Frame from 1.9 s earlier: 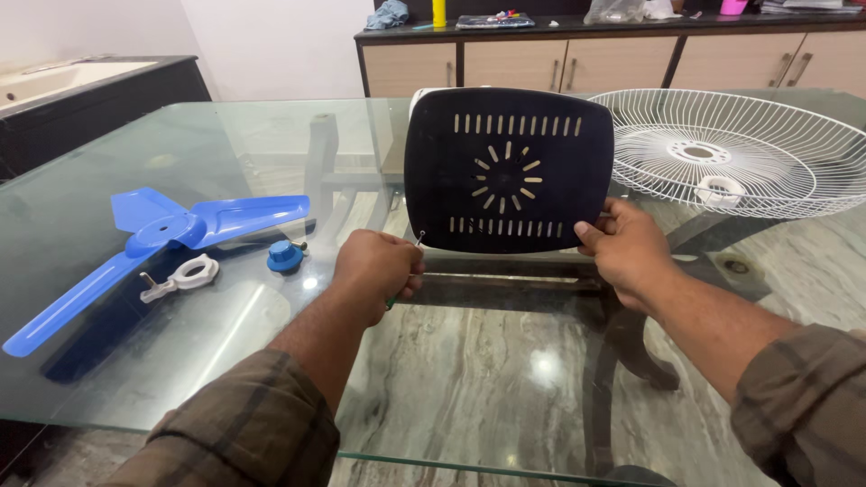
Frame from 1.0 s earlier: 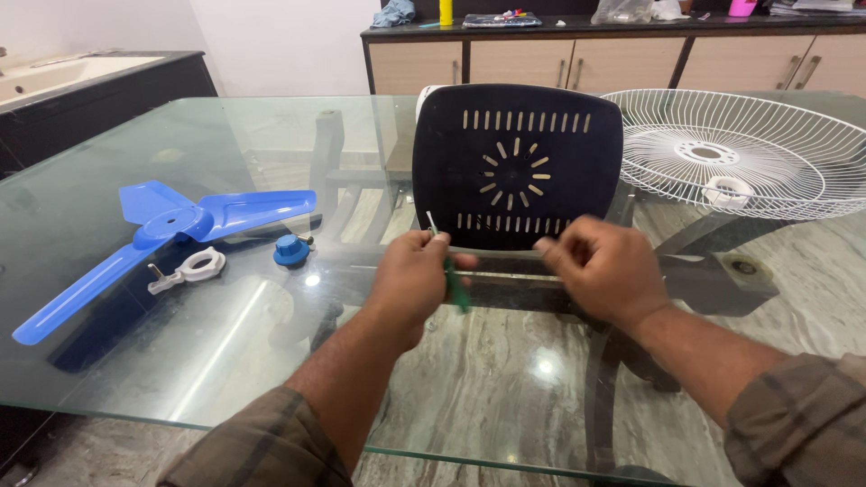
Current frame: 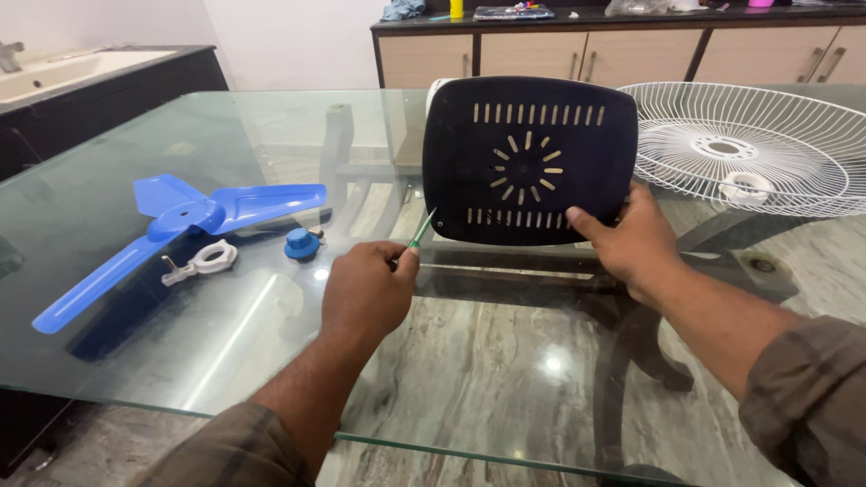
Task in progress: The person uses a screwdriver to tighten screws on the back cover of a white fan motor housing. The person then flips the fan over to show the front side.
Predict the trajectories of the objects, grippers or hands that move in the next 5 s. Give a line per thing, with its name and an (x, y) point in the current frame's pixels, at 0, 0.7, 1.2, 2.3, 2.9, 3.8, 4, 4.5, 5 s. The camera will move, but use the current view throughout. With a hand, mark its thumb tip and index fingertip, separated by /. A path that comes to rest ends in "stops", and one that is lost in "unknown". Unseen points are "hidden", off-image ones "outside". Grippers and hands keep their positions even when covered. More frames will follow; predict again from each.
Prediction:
green-handled screwdriver: (414, 242) (422, 251) (420, 247) (420, 231) (419, 229) (425, 221) (454, 229) (514, 246) (559, 196)
left hand: (414, 249)/(412, 254) (418, 262)/(416, 273) (417, 258)/(410, 268) (415, 238)/(420, 237) (420, 225)/(410, 238) (428, 226)/(428, 233) (471, 233)/(468, 237) (527, 255)/(520, 245) (454, 229)/(419, 183)
right hand: (570, 209)/(604, 186) (581, 209)/(593, 200) (583, 209)/(593, 196) (587, 214)/(594, 191) (588, 216)/(594, 191) (604, 211)/(655, 186) (556, 241)/(578, 249) (533, 271)/(524, 246) (567, 222)/(578, 223)

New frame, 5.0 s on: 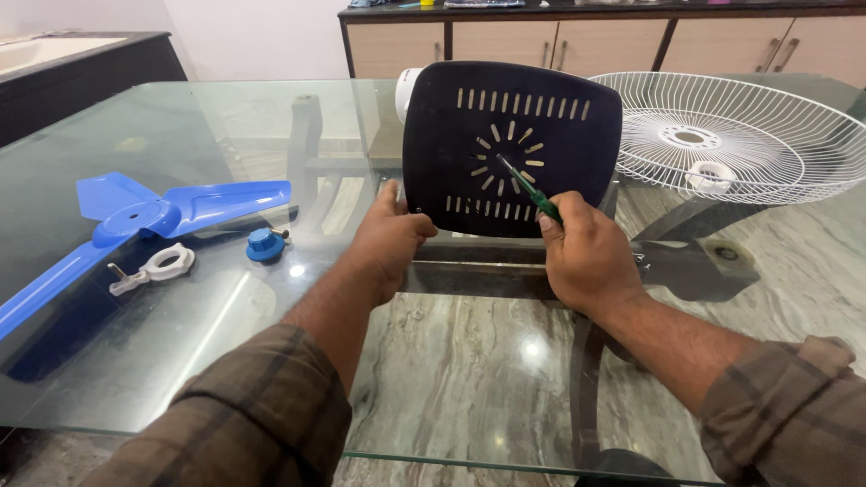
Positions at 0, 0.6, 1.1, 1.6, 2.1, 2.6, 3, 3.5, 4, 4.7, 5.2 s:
green-handled screwdriver: (533, 193) (537, 183) (495, 261) (493, 264) (493, 264) (494, 265) (501, 262) (496, 253) (489, 248) (494, 243) (494, 238)
left hand: (429, 229)/(393, 183) (455, 225)/(428, 187) (454, 228)/(452, 202) (453, 228)/(449, 201) (458, 231)/(456, 196) (456, 227)/(453, 203) (454, 228)/(454, 215) (456, 228)/(453, 210) (458, 232)/(456, 212) stops
right hand: (542, 219)/(552, 220) (551, 215)/(538, 203) (491, 252)/(480, 273) (493, 252)/(478, 267) (497, 251)/(482, 269) (497, 254)/(486, 267) (491, 252)/(492, 262) (490, 235)/(484, 258) (485, 244)/(489, 258) (495, 231)/(499, 262) (499, 245)/(495, 254)

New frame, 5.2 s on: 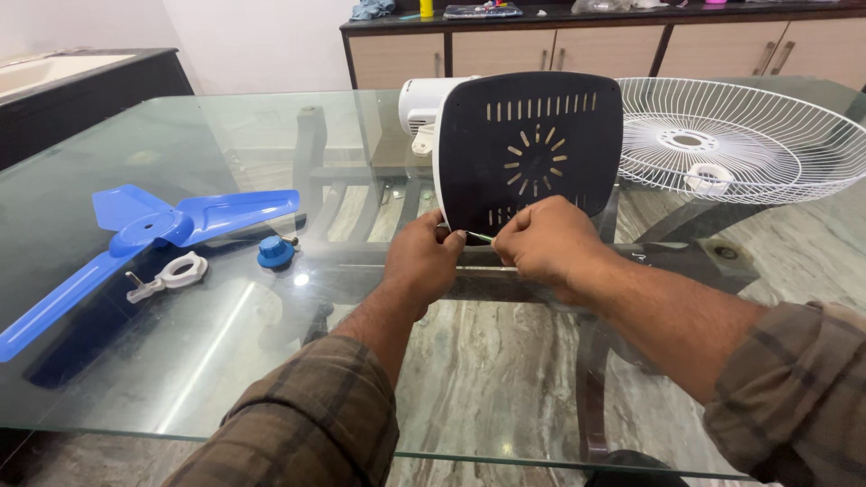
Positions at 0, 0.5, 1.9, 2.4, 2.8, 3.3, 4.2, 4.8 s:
green-handled screwdriver: (497, 242) (491, 240) (492, 247) (501, 250) (498, 259) (503, 260) (509, 267) (497, 252)
left hand: (459, 236)/(457, 221) (461, 235)/(456, 220) (462, 236)/(457, 222) (459, 235)/(453, 214) (461, 235)/(456, 208) (460, 234)/(451, 197) (461, 238)/(452, 209) (464, 242)/(457, 212)

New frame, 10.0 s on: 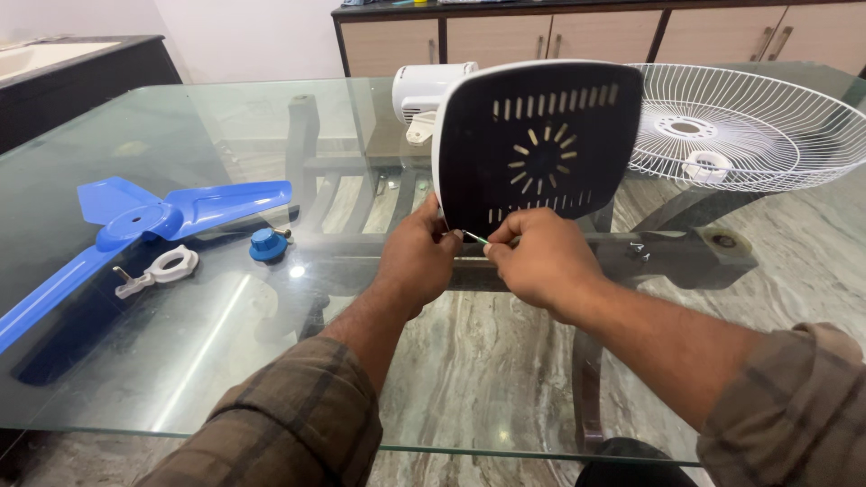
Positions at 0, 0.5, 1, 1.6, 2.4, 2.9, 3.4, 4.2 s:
green-handled screwdriver: (494, 248) (487, 254) (496, 249) (495, 257) (498, 274) (511, 255) (506, 253) (501, 260)
left hand: (458, 235)/(460, 199) (456, 217)/(455, 208) (462, 214)/(447, 213) (462, 220)/(445, 224) (464, 220)/(454, 207) stops
right hand: (490, 251)/(495, 256) (482, 259)/(487, 260) (493, 253)/(499, 251) (490, 257)/(491, 269) (500, 283)/(497, 269) (510, 262)/(511, 256) (504, 264)/(506, 257) (505, 257)/(498, 255)

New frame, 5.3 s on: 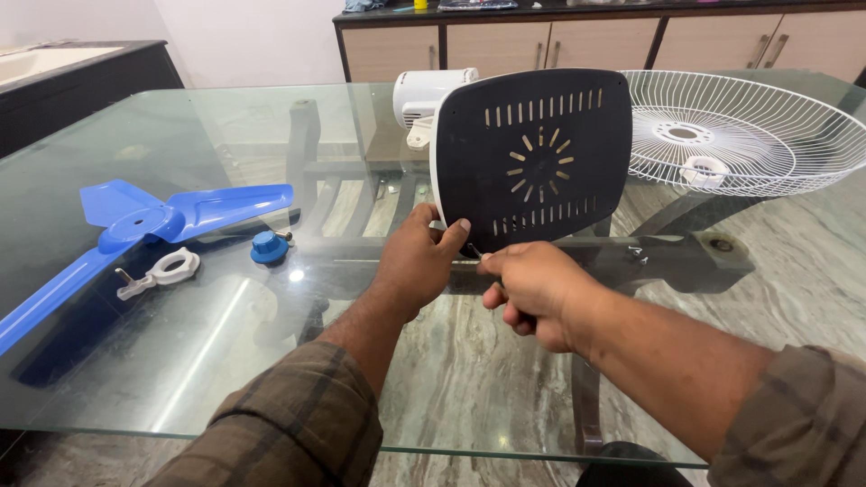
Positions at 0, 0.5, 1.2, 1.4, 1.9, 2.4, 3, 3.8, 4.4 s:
green-handled screwdriver: (498, 277) (496, 267) (508, 274) (515, 275) (503, 264) (513, 272) (505, 255) (511, 271) (511, 262)
right hand: (488, 260)/(482, 274) (485, 265)/(487, 273) (492, 255)/(488, 273) (496, 256)/(499, 268) (499, 265)/(514, 270) (494, 254)/(498, 260) (501, 262)/(513, 266) (501, 254)/(504, 276) (505, 267)/(498, 260)

